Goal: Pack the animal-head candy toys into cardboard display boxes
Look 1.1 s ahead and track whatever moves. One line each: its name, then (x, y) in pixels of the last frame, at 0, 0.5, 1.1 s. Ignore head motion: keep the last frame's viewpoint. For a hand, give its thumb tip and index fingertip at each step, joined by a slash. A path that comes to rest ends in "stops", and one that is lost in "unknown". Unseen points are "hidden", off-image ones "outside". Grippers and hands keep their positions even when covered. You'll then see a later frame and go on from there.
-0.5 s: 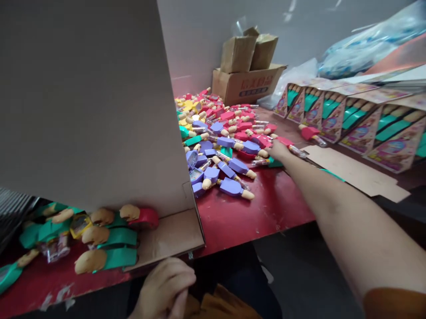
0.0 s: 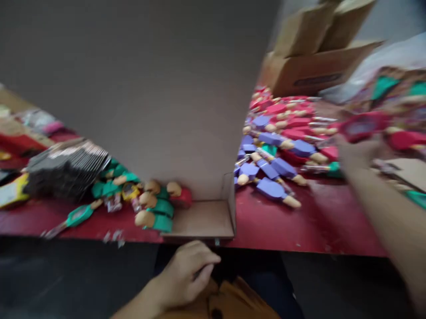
red animal-head candy toy: (316, 172) (252, 215) (191, 211)
left hand: (209, 263)/(220, 263) (202, 280)/(212, 276) (192, 259)/(196, 252)

